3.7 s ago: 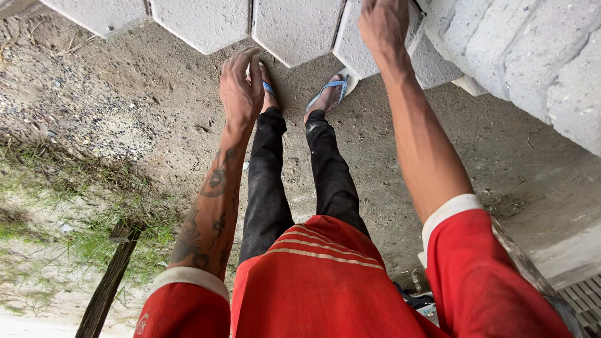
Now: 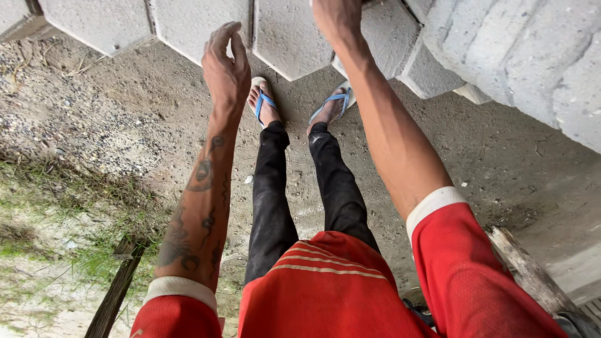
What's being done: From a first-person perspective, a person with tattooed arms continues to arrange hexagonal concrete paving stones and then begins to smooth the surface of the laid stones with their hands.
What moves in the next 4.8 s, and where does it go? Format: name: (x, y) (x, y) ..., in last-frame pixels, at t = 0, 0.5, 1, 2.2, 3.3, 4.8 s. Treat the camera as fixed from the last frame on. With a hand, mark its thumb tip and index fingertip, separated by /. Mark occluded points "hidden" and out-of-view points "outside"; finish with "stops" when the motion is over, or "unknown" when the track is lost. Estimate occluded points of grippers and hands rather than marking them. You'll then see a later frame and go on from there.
left hand: (235, 35)/(239, 24) (178, 41)/(179, 29) (156, 37)/(122, 10) (187, 258)/(187, 208) unknown

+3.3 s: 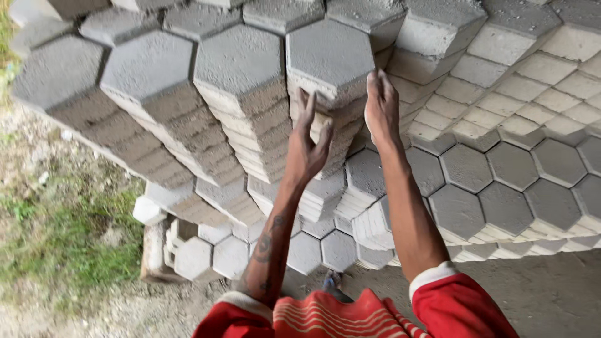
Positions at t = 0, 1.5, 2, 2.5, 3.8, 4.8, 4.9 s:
gray hexagonal concrete paver: (330, 58) (354, 86) (353, 85) (355, 87) (321, 290) (330, 253) (330, 252)
left hand: (329, 121)/(310, 88) (354, 134)/(326, 85) (316, 105)/(299, 98) (363, 134)/(329, 80) (318, 294)/(312, 284) (321, 271)/(316, 241) (324, 268)/(313, 241)
right hand: (375, 75)/(379, 70) (371, 127)/(375, 73) (374, 129)/(378, 74) (374, 129)/(379, 73) (323, 299)/(333, 290) (323, 273)/(345, 254) (326, 268)/(351, 254)

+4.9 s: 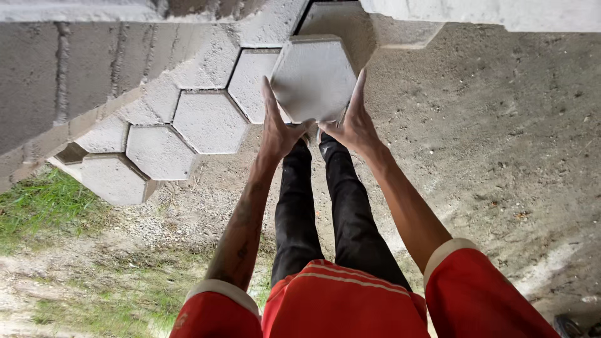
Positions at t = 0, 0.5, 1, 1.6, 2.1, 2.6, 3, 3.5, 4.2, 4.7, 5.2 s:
gray hexagonal concrete paver: (313, 80) (310, 74) (311, 13) stops
left hand: (313, 119)/(264, 77) (300, 81)/(267, 62) (291, 37)/(281, 53) (283, 58)/(272, 45) (266, 250)/(273, 221) outside unknown
right hand: (318, 120)/(363, 66) (333, 71)/(356, 56) (341, 29)/(358, 27) (343, 62)/(355, 51) (357, 211)/(350, 179) outside/(306, 264) unknown

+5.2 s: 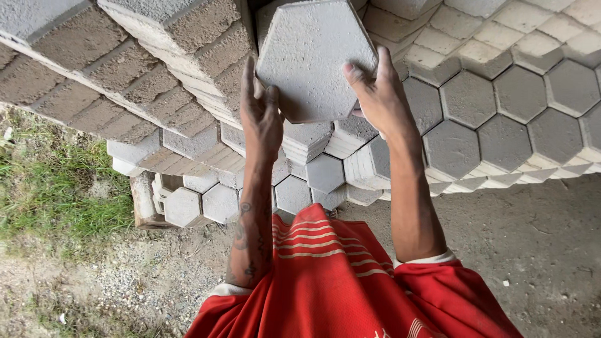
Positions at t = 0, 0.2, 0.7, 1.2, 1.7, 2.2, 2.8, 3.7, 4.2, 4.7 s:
gray hexagonal concrete paver: (315, 61) (317, 70) (310, 121) (309, 225) (325, 189) (325, 180) (330, 176) stops
left hand: (271, 89)/(250, 60) (271, 95)/(254, 63) (271, 139)/(259, 109) (296, 214)/(291, 200) (317, 179)/(310, 171) (314, 178)/(314, 182) (313, 172)/(313, 177) (291, 194)/(291, 194) (269, 155)/(276, 150) (266, 128)/(273, 115)
right hand: (348, 65)/(382, 46) (346, 82)/(371, 63) (329, 144)/(356, 121) (323, 219)/(338, 219) (337, 183)/(348, 187) (338, 180)/(343, 187) (336, 176)/(346, 177) (323, 193)/(324, 195) (306, 178)/(309, 175) (343, 71)/(354, 66)

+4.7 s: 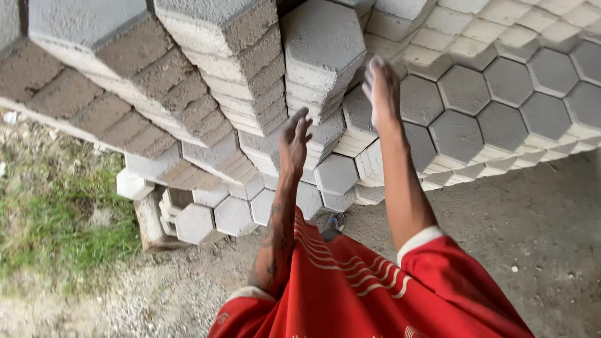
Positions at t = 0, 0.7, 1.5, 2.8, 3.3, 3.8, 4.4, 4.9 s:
gray hexagonal concrete paver: (322, 38) (329, 66) (326, 81) (345, 206) (343, 173) (341, 175) (344, 167) (346, 167)
left hand: (304, 118)/(306, 107) (316, 85)/(291, 75) (309, 109)/(297, 100) (336, 201)/(325, 195) (341, 178)/(323, 164) (334, 186)/(340, 172) (340, 175)/(343, 164) (340, 176)/(342, 165)
right hand: (373, 59)/(378, 57) (391, 74)/(388, 66) (364, 58)/(368, 29) (356, 203)/(365, 205) (352, 182)/(367, 178) (340, 195)/(343, 182) (343, 189)/(345, 177) (354, 180)/(367, 178)

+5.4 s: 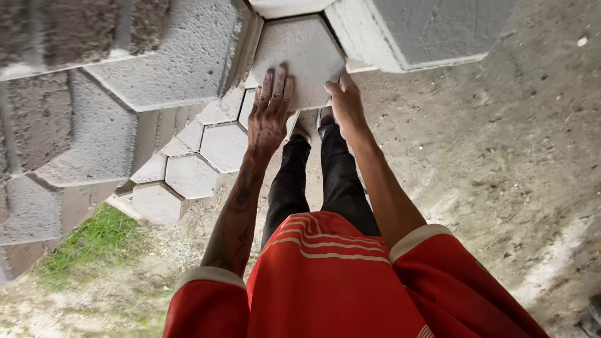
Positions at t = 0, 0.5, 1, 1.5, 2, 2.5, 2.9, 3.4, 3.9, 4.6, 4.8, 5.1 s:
gray hexagonal concrete paver: hidden hidden hidden hidden hidden hidden hidden hidden (305, 213) (305, 94) (300, 70) (299, 72)
left hand: (296, 105)/(290, 78) (292, 135)/(281, 103) (181, 184)/(179, 155) outside unknown
right hand: (325, 84)/(330, 61) (327, 121)/(339, 112) (249, 152)/(260, 97) unknown

